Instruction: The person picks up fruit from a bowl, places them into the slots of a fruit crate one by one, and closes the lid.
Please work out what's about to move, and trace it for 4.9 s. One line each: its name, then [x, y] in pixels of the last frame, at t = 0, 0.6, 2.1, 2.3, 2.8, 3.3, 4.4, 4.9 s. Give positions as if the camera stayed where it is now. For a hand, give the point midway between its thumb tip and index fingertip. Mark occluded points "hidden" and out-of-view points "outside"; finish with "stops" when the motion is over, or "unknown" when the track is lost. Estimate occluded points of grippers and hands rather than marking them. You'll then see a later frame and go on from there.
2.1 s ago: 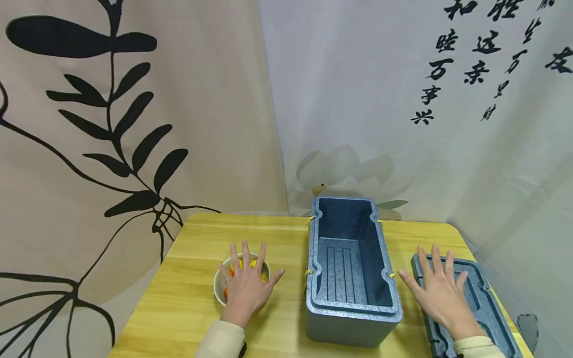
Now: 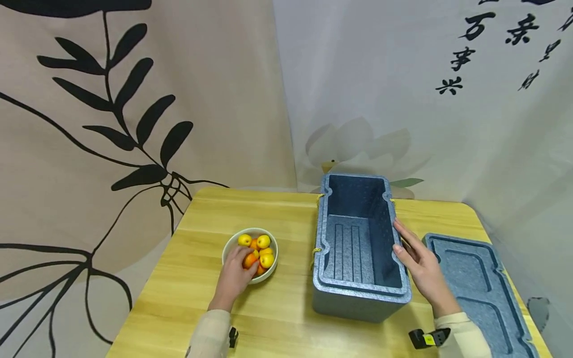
red-orange fruit: [251, 261] [249, 259] [338, 196] [348, 194] [352, 192] [354, 205] [335, 222] [335, 222]
left hand: [251, 257] [251, 256] [338, 197] [349, 196] [354, 194] [355, 196] [335, 192] [306, 196]

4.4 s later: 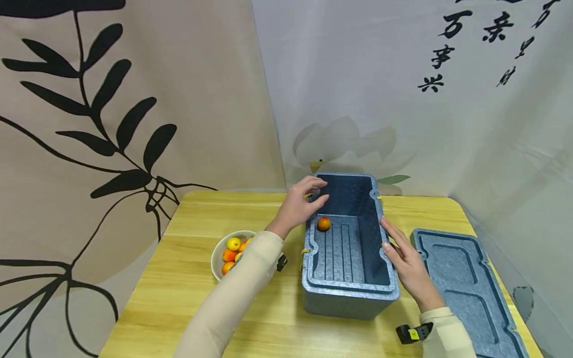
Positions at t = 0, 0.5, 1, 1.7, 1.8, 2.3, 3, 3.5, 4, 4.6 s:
yellow fruit: [257, 261] [257, 261] [257, 261] [257, 261] [257, 261] [257, 261] [257, 259] [256, 258] [253, 252] [256, 230]
left hand: [322, 192] [293, 197] [263, 213] [247, 243] [247, 246] [251, 254] [255, 260] [253, 258] [250, 252] [252, 232]

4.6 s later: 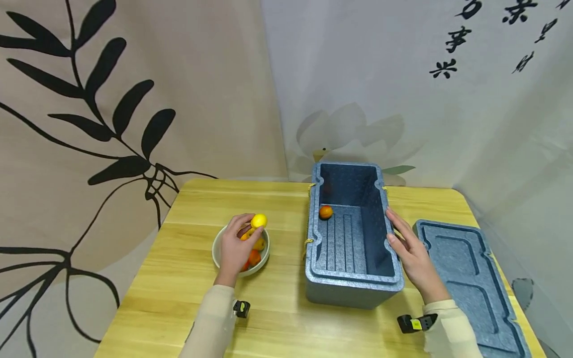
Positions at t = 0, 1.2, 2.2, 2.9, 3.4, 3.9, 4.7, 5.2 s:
yellow fruit: [259, 221] [292, 179] [337, 167] [351, 170] [348, 262] stops
left hand: [254, 223] [286, 180] [329, 169] [340, 171] [335, 169] [328, 172] [293, 180] [268, 193]

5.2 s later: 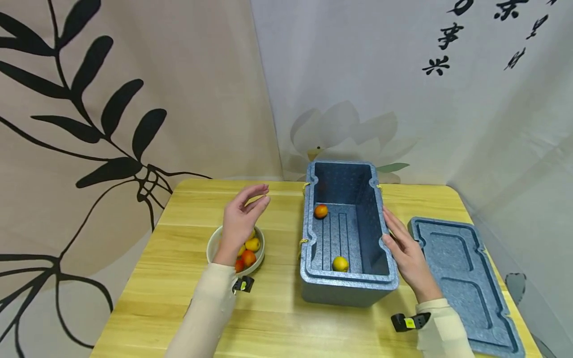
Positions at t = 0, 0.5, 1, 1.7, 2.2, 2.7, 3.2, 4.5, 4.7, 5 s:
yellow fruit: [248, 233] [248, 233] [248, 233] [248, 233] [248, 233] [250, 237] [251, 236] [253, 211] [259, 208] [266, 201]
left hand: [261, 193] [240, 210] [236, 225] [247, 231] [248, 233] [249, 236] [248, 235] [249, 212] [255, 208] [262, 202]

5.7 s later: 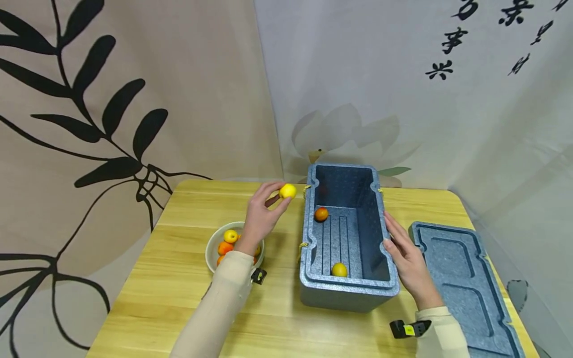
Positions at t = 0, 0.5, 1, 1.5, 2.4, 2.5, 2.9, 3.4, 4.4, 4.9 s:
yellow fruit: [288, 192] [304, 186] [317, 180] [333, 178] [343, 180] [344, 182] [335, 212] stops
left hand: [283, 192] [299, 186] [314, 182] [327, 179] [338, 180] [340, 183] [337, 183] [331, 183] [271, 203] [246, 217]

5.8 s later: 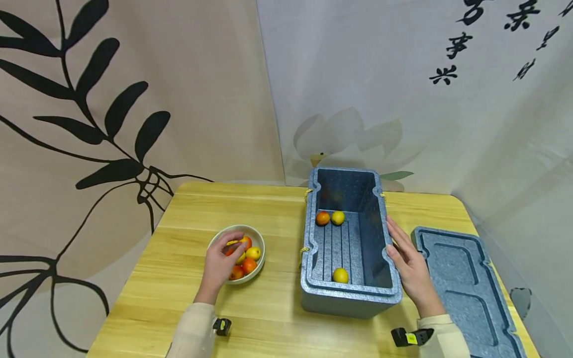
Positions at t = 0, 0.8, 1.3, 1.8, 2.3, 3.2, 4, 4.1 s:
red-orange fruit: [249, 266] [249, 266] [249, 266] [249, 264] [250, 263] [249, 252] [255, 223] [256, 218]
left hand: [240, 241] [244, 249] [249, 255] [250, 263] [249, 263] [245, 252] [250, 223] [251, 219]

